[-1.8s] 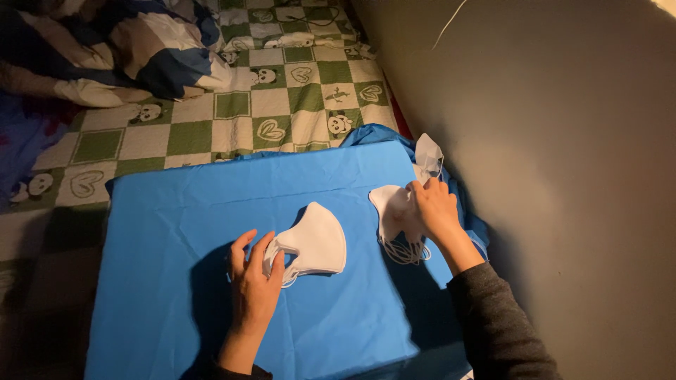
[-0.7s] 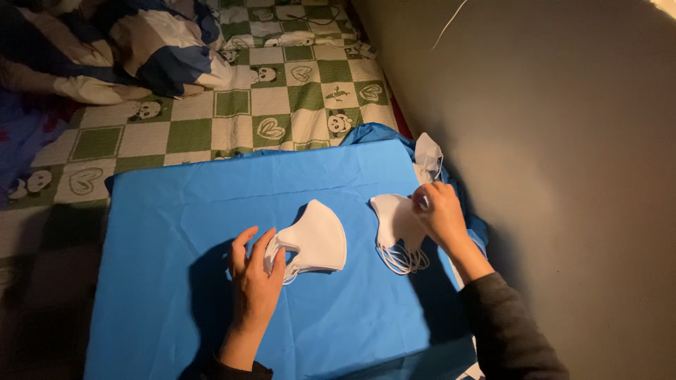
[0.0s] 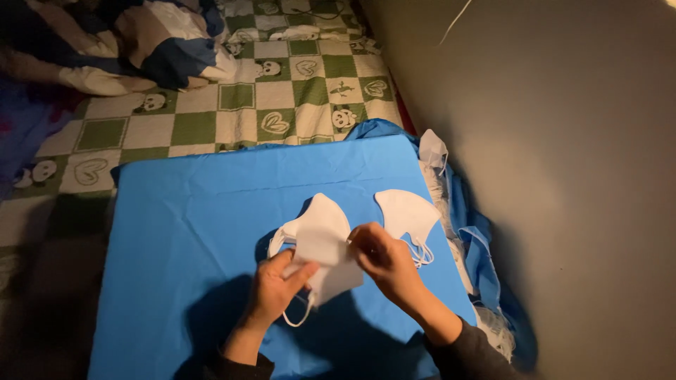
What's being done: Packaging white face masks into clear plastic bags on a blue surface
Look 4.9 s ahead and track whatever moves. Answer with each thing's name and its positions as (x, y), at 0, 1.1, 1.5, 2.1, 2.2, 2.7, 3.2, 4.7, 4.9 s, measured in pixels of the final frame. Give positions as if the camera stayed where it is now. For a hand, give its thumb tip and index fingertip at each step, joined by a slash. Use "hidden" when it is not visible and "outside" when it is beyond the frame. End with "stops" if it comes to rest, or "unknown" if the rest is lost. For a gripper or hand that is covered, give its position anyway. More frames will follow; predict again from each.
white face mask: (327, 262) (314, 230) (313, 232) (315, 234) (317, 233) (317, 233) (317, 233) (317, 233) hidden
white face mask: (408, 213) (408, 213) (408, 213) (408, 213) (408, 213) (401, 217) (401, 218) (334, 255) (333, 230)
left hand: (315, 272)/(315, 254) (279, 242)/(273, 228) (281, 242)/(276, 228) (283, 251)/(276, 231) (285, 250)/(270, 228) (280, 246)/(263, 226) (280, 248)/(264, 228) (312, 272)/(308, 268) (292, 247)/(291, 242)
right hand: (354, 259)/(348, 242) (349, 236)/(345, 209) (346, 240)/(340, 220) (344, 243)/(337, 228) (348, 241)/(343, 224) (415, 216)/(417, 197) (414, 214)/(415, 201) (366, 256)/(369, 259) (369, 236)/(364, 235)

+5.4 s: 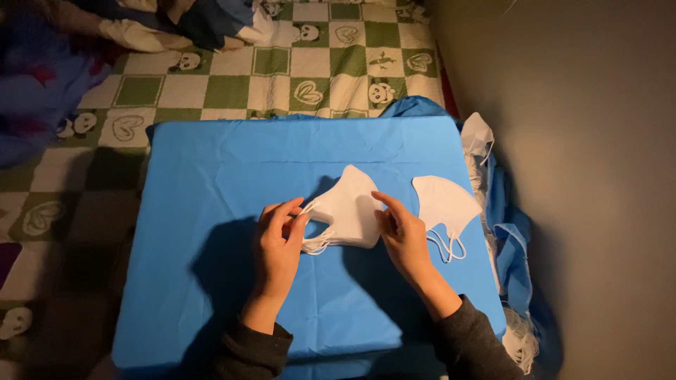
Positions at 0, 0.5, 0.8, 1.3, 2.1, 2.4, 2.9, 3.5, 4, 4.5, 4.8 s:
white face mask: (446, 204) (446, 204) (446, 204) (446, 204) (445, 204) (451, 208) (367, 211) (349, 207) (347, 210) (348, 209) (357, 201)
left hand: (306, 215)/(303, 200) (310, 222)/(306, 201) (307, 227)/(303, 205) (310, 225)/(296, 204) (308, 224)/(292, 204) (313, 226)/(299, 200) (333, 238)/(329, 229) (310, 216)/(307, 202) (310, 223)/(306, 203) (308, 226)/(306, 203) (313, 223)/(302, 201)
right hand: (378, 213)/(375, 192) (377, 219)/(369, 201) (375, 219)/(367, 205) (432, 203)/(433, 183) (453, 204)/(460, 188) (466, 201)/(462, 199) (404, 230)/(397, 204) (379, 219)/(381, 190) (376, 223)/(369, 207) (376, 225)/(369, 206) (390, 219)/(386, 197)

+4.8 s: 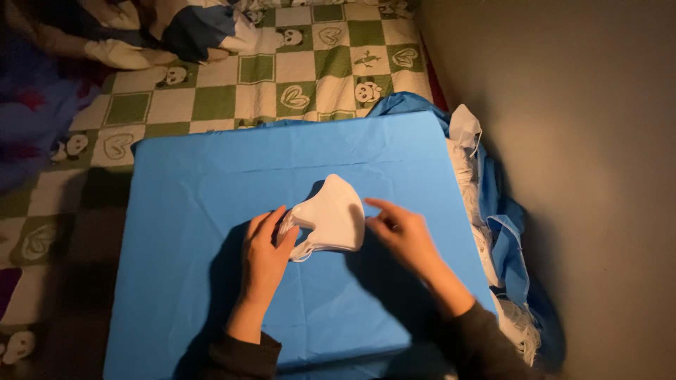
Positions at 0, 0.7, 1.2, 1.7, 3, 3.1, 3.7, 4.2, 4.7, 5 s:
white face mask: (465, 127) (484, 132) (481, 120) (431, 239) (324, 228) stops
left hand: (298, 230)/(285, 209) (286, 248)/(283, 224) (286, 248)/(278, 224) (292, 234)/(297, 203) (291, 243)/(287, 231) (294, 246)/(287, 230) (287, 247)/(283, 229) (294, 246)/(272, 223) (283, 239)/(260, 219) (280, 238)/(258, 219)
right hand: (374, 222)/(369, 200) (495, 128)/(505, 113) (489, 117)/(491, 112) (470, 221)/(459, 227) (358, 239)/(358, 212) (361, 241)/(358, 216) (357, 243)/(350, 226) (413, 241)/(410, 218) (483, 286)/(493, 275) (467, 275)/(487, 264)

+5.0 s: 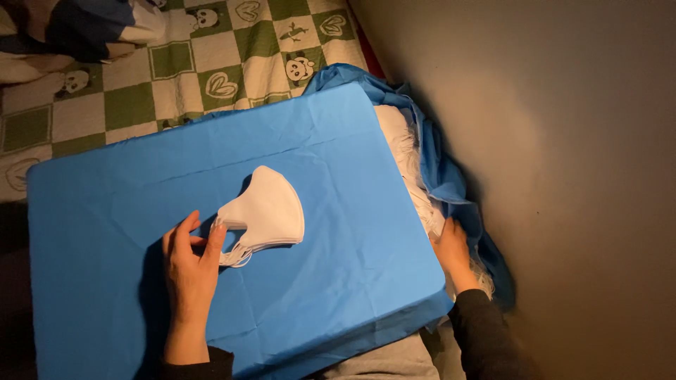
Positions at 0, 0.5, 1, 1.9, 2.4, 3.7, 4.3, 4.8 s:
bunch of white face masks: hidden (474, 213) (390, 190) (363, 198) stops
white face mask: hidden hidden hidden (339, 308) (263, 222) stops
left hand: (225, 230)/(198, 215) (225, 231)/(195, 214) (236, 233)/(204, 217) (250, 299)/(265, 232) (255, 240)/(252, 233) (239, 242)/(223, 219) (236, 237)/(211, 218) (235, 237)/(209, 217)
right hand: (428, 235)/(446, 221) (485, 229)/(497, 215) (408, 190)/(423, 161) (358, 259)/(363, 274) (311, 216)/(301, 202) (299, 223)/(294, 200) (363, 228)/(354, 202) (397, 232)/(382, 210)

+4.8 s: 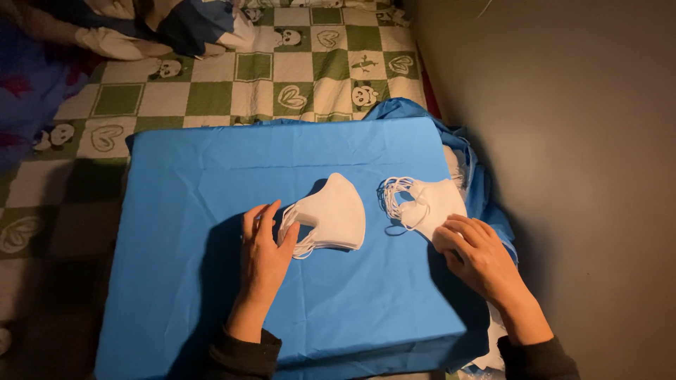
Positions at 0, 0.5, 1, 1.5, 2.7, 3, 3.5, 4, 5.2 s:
white face mask: (437, 209) (437, 210) (439, 218) (375, 265) (336, 210) stops
left hand: (299, 226)/(279, 203) (299, 226)/(279, 203) (300, 227)/(281, 202) (343, 294)/(356, 251) (301, 220)/(295, 202) (298, 230)/(292, 205) (305, 228)/(285, 205) (305, 225)/(279, 203) (305, 225)/(277, 202)
right hand: (446, 251)/(437, 227) (443, 255)/(437, 226) (468, 238)/(459, 228) (394, 248)/(375, 234) (358, 213)/(354, 191) (356, 216)/(354, 200) (434, 217)/(434, 197) (463, 201)/(470, 192) (446, 223)/(458, 201)

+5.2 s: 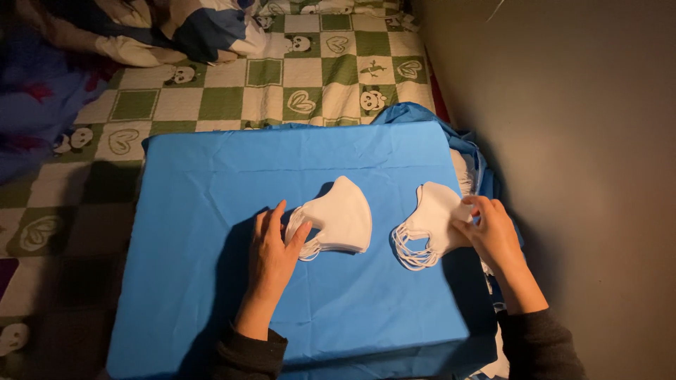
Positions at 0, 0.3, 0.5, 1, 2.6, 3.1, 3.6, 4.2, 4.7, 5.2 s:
white face mask: (443, 216) (442, 214) (424, 213) (347, 206) (339, 203) (340, 217) stops
left hand: (312, 226)/(284, 203) (315, 229)/(294, 200) (325, 245)/(309, 203) (299, 217)/(291, 197) (300, 226)/(301, 208) (304, 232)/(292, 210) (305, 230)/(281, 208) (297, 223)/(282, 205) stops
right hand: (453, 225)/(465, 204) (469, 214)/(472, 210) (459, 239)/(460, 218) (382, 212)/(384, 187) (331, 215)/(331, 212) (403, 283)/(407, 286) (527, 366)/(516, 346) (444, 215)/(463, 198) (447, 216)/(456, 205) (447, 213)/(455, 205)

